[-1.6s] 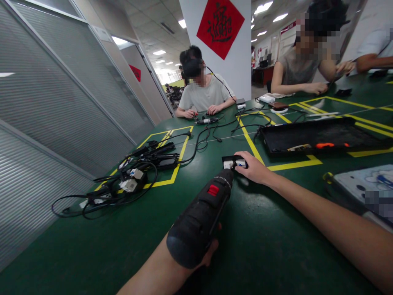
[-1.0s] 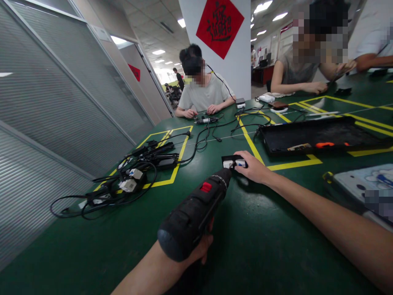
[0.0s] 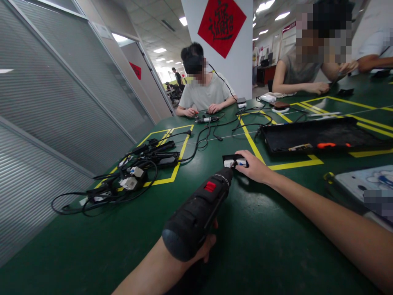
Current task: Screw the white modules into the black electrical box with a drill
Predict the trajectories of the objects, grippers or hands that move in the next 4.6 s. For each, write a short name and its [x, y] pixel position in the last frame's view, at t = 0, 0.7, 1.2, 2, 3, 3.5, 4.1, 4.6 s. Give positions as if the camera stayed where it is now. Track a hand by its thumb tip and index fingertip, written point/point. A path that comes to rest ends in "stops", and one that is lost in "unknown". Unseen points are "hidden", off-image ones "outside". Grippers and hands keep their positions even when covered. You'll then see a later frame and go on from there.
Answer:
left hand: [215, 235]/[216, 227] [215, 233]/[216, 227] [216, 234]/[216, 226] [217, 233]/[215, 230] [218, 232]/[215, 234] [218, 233]/[217, 229] [218, 232]/[213, 235] [218, 232]/[214, 235]

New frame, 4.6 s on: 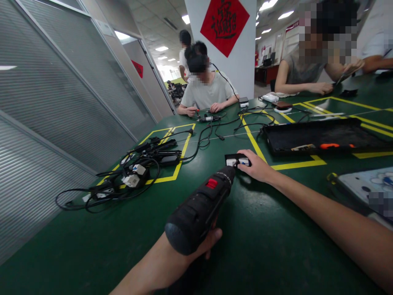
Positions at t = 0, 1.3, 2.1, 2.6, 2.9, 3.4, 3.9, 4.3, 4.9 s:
left hand: [222, 230]/[217, 233] [220, 231]/[218, 227] [220, 231]/[218, 225] [219, 231]/[219, 231] [221, 230]/[219, 227] [219, 231]/[219, 222] stops

